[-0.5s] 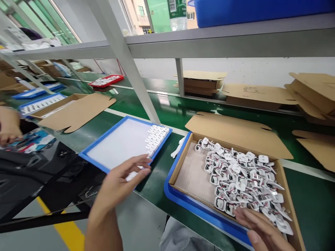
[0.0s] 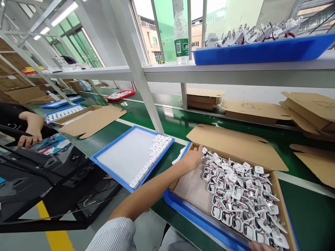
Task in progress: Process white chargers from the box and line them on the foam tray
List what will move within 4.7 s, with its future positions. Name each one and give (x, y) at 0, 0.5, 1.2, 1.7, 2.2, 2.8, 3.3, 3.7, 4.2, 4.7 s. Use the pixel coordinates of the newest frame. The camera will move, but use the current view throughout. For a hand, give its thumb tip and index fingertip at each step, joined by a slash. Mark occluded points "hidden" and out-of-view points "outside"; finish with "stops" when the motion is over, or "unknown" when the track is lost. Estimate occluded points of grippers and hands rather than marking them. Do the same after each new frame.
white charger: (203, 169) (216, 205) (226, 212) (221, 216) (224, 218) (225, 222) (227, 226) (228, 229) (226, 228) (225, 229)
left hand: (204, 160)/(204, 151) (227, 222)/(220, 198) (226, 214)/(232, 210) (221, 212)/(229, 212) (221, 224)/(229, 207) (219, 226)/(234, 213) (221, 231)/(235, 217) (227, 239)/(235, 219) (220, 232)/(234, 224) (223, 230)/(232, 223)

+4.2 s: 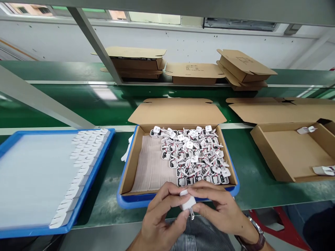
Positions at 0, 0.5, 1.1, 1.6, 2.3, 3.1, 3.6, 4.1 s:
white charger: (187, 201) (187, 200) (187, 196) (184, 194) stops
left hand: (183, 209)/(192, 198) (185, 205)/(191, 196) (183, 203)/(191, 193) (181, 200)/(186, 191) (182, 200)/(189, 191) (177, 193)/(184, 184) (179, 201)/(187, 188) (178, 203)/(187, 190)
right hand: (194, 208)/(188, 190) (195, 206)/(187, 189) (193, 200)/(186, 184) (190, 200)/(183, 184) (191, 199)/(184, 185) (188, 205)/(182, 181) (189, 201)/(183, 189) (189, 199)/(182, 190)

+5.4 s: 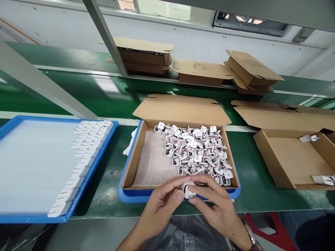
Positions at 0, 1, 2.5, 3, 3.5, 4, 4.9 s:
left hand: (184, 191)/(191, 179) (182, 184)/(186, 183) (185, 203)/(194, 194) (187, 196)/(194, 187) (188, 197)/(195, 188) (187, 196)/(196, 190) (184, 198)/(194, 192)
right hand: (194, 198)/(188, 187) (195, 196)/(190, 189) (197, 201)/(193, 185) (196, 194)/(193, 179) (197, 196)/(193, 183) (196, 196)/(190, 183) (195, 196)/(188, 183)

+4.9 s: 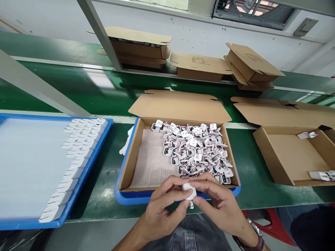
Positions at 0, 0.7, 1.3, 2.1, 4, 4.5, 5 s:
white charger: (189, 192) (190, 197) (189, 197) (184, 185) hidden hidden (200, 193)
left hand: (184, 200)/(196, 194) (187, 203)/(196, 202) (185, 199)/(193, 187) (181, 189)/(186, 182) unknown
right hand: (196, 198)/(189, 184) (196, 202)/(190, 191) (196, 205)/(192, 197) (200, 197)/(188, 190) unknown

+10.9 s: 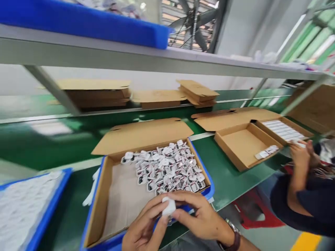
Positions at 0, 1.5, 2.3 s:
right hand: (172, 215)/(163, 196) (175, 211)/(168, 193) (175, 205)/(169, 196)

